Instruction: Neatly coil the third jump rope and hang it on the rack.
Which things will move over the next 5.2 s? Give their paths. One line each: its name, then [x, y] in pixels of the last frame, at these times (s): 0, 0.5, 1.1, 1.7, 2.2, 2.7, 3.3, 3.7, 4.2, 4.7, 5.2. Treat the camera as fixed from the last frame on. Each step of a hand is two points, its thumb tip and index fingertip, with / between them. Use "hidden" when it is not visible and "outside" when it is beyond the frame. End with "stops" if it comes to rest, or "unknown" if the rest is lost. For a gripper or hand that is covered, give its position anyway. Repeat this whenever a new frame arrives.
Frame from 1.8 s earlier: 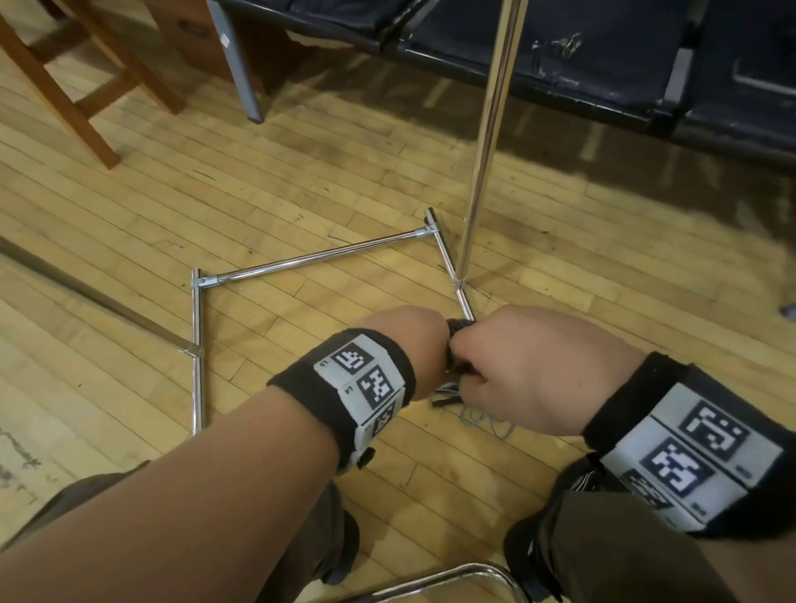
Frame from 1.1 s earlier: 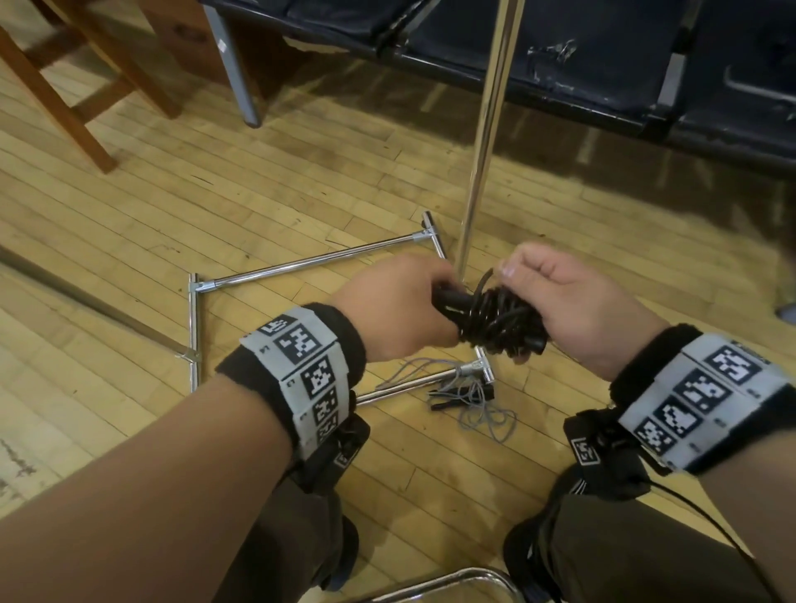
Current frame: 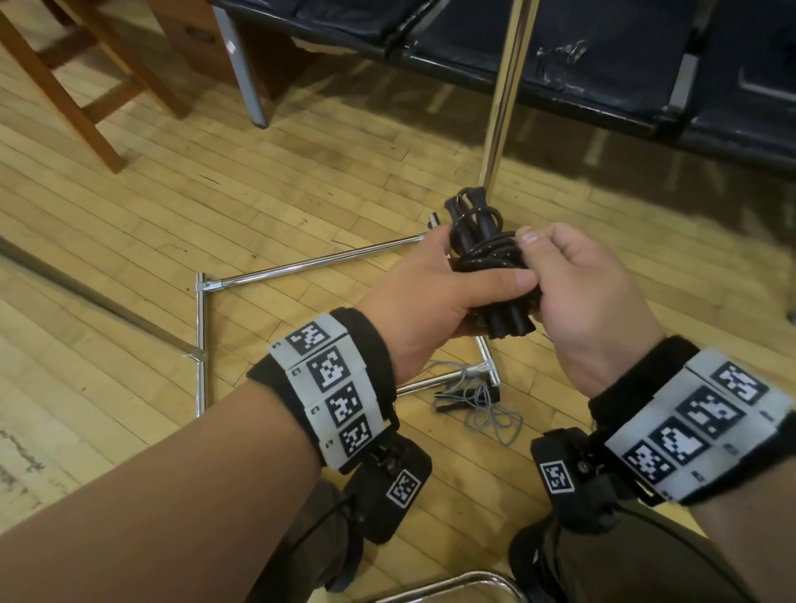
black jump rope: [489, 261] [476, 240] [470, 248] [464, 277] [478, 285] [474, 291] [486, 300] [486, 304] [487, 294] [492, 298] [487, 310]
left hand: [525, 288]/[502, 252] [496, 261]/[492, 213] [479, 224]/[485, 229] [472, 247]/[476, 252] [492, 260]/[488, 266] [477, 256]/[465, 250] [492, 263]/[480, 244] [491, 265]/[481, 244] [472, 265]/[480, 241] [488, 263]/[475, 248] [484, 264]/[472, 257]
right hand: [524, 227]/[510, 264] [528, 235]/[510, 266] [516, 244]/[509, 274] [550, 211]/[506, 227] [533, 220]/[527, 216] [494, 251]/[480, 210] [503, 259]/[487, 223] [506, 263]/[476, 229] [520, 254]/[492, 216] [510, 260]/[475, 227] [508, 270]/[453, 223]

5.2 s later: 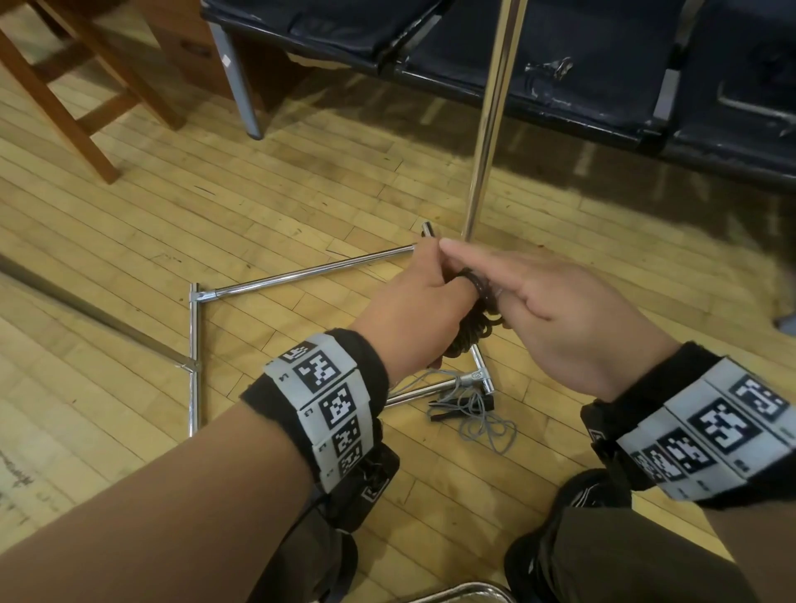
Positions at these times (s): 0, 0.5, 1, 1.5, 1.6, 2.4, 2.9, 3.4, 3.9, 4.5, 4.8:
black jump rope: [476, 321] [467, 323] [459, 340] [462, 347] [457, 357] [471, 300] [444, 305] [447, 316] [489, 302] [488, 353] [471, 326]
left hand: [473, 275]/[462, 268] [464, 281]/[462, 277] [456, 279]/[461, 285] [488, 312]/[466, 304] [480, 324]/[467, 322] [471, 295]/[467, 299] [456, 323]/[447, 310] [474, 296]/[484, 278] [521, 311]/[513, 317] [499, 372]/[476, 355] [488, 338]/[477, 336]
right hand: [496, 282]/[442, 236] [482, 293]/[444, 252] [471, 315]/[436, 261] [518, 268]/[499, 267] [518, 276]/[500, 281] [470, 323]/[482, 335] [468, 308]/[470, 343] [504, 300]/[506, 335] [517, 283]/[505, 281] [479, 295]/[472, 274] [482, 300]/[471, 310]

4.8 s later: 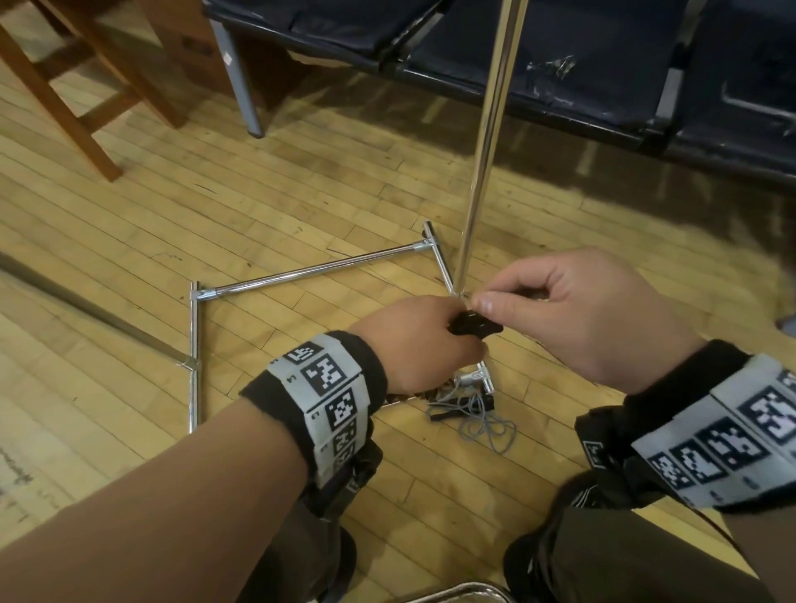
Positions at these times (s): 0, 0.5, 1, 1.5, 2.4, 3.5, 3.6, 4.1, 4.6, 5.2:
black jump rope: [470, 326] [468, 330] [462, 339] [461, 326] [433, 412] [448, 403] [445, 394] [444, 380] [447, 361] [442, 375]
left hand: [487, 337]/[476, 336] [476, 339]/[455, 348] [463, 346]/[453, 346] [469, 337]/[466, 322] [481, 365]/[475, 370] [479, 379]/[492, 381] [478, 369]/[491, 373] [476, 356]/[485, 359] [494, 332]/[504, 346] [491, 349]/[491, 351]
right hand: [481, 299]/[470, 310] [482, 340]/[469, 315] [465, 330]/[463, 328] [463, 323]/[468, 320] [474, 342]/[479, 351] [480, 353]/[468, 350] [483, 344]/[471, 346] [492, 336]/[457, 327] [502, 320]/[468, 318] [512, 350]/[471, 342]

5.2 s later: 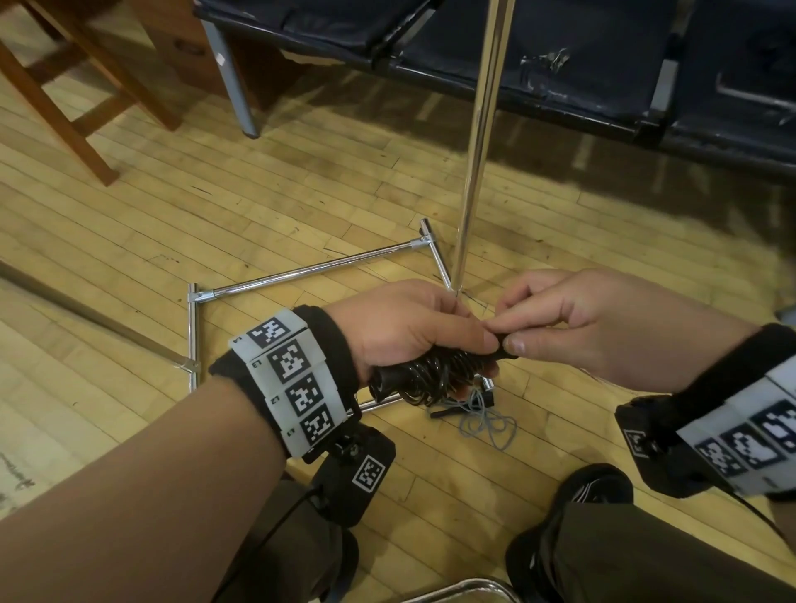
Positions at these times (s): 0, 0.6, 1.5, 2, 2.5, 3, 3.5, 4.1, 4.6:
black jump rope: [438, 372] [444, 378] [436, 375] [439, 339] [436, 351] [474, 382] [518, 350] [497, 325] [504, 339]
left hand: [487, 345]/[486, 346] [504, 346]/[485, 342] [480, 337]/[471, 301] [457, 293]/[473, 276] [474, 302]/[475, 311] [496, 335]/[509, 317] [495, 290]/[508, 275] [443, 297]/[473, 299] [448, 329]/[450, 328]
right hand: [507, 345]/[466, 337] [503, 349]/[472, 327] [478, 331]/[466, 305] [491, 309]/[500, 305] [489, 315]/[499, 310] [522, 337]/[525, 316] [496, 314]/[512, 240] [489, 361]/[482, 320] [493, 362]/[484, 331]

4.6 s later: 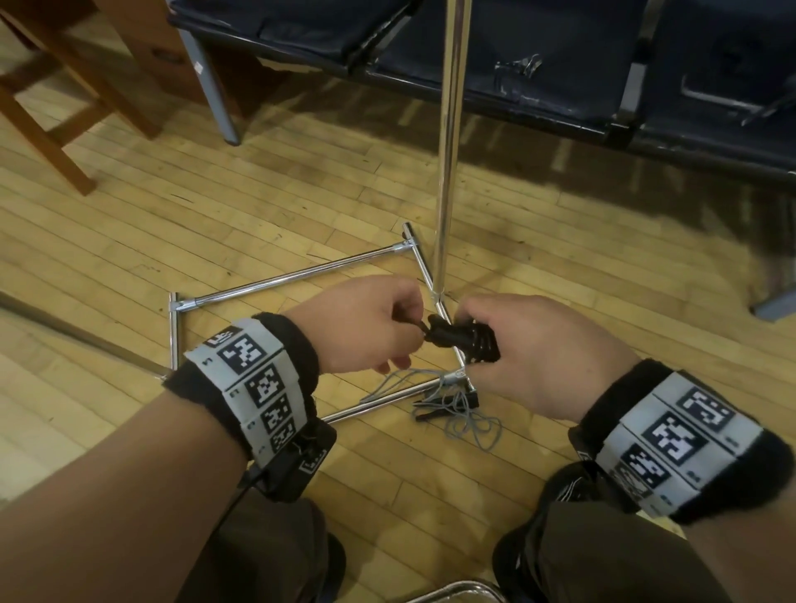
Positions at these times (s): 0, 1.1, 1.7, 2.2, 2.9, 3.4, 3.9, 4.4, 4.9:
black jump rope: [473, 341] [443, 363] [449, 366] [451, 341] [429, 269] [427, 285] [475, 305] hidden hidden
left hand: [418, 332]/[420, 331] [440, 323]/[403, 347] [452, 298]/[426, 331] [476, 330]/[454, 314] [409, 217]/[402, 243] [410, 230]/[414, 278] [467, 303]/[451, 303] unknown
right hand: [463, 363]/[453, 333] [419, 397]/[406, 337] [421, 331]/[425, 347] [479, 258]/[466, 302] [484, 256]/[496, 266] [471, 302]/[480, 288] [507, 246]/[507, 223] unknown

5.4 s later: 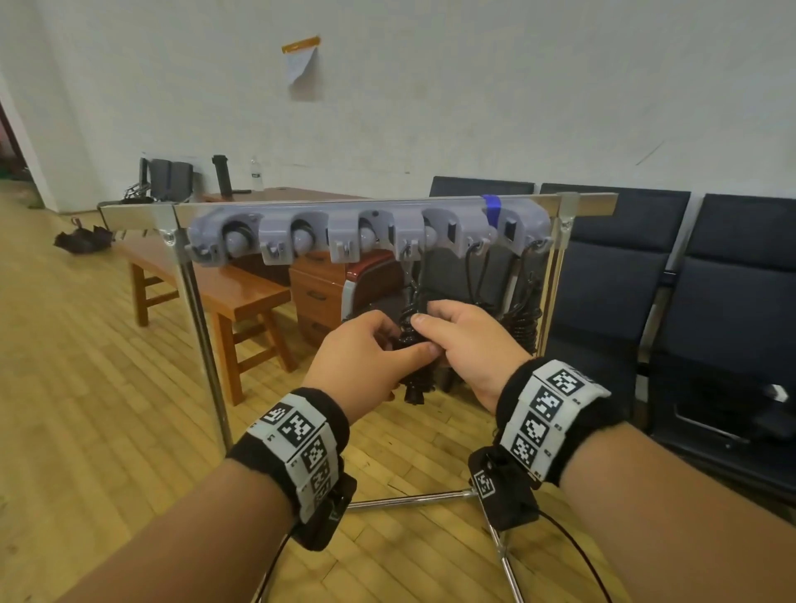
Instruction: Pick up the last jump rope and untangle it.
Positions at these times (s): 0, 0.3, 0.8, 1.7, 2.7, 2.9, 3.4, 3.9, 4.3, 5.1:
gray jump rope with black handles: outside outside outside outside [670, 457] [667, 472] [670, 419] [618, 512] [519, 559] [557, 483]
left hand: [438, 346]/[404, 339] [432, 365]/[397, 351] [509, 593]/[506, 592] outside [533, 459]/[534, 479] [533, 399]/[534, 433] [608, 409]/[575, 377] [620, 528]/[603, 553] [551, 498]/[548, 522] [531, 476]/[520, 498]
right hand: [408, 314]/[400, 305] [412, 341]/[400, 327] [527, 560]/[525, 565] outside [780, 414]/[758, 425] [779, 476]/[761, 467] [637, 434]/[619, 495] [712, 329]/[652, 384] [650, 452]/[642, 448] [726, 507]/[698, 461]

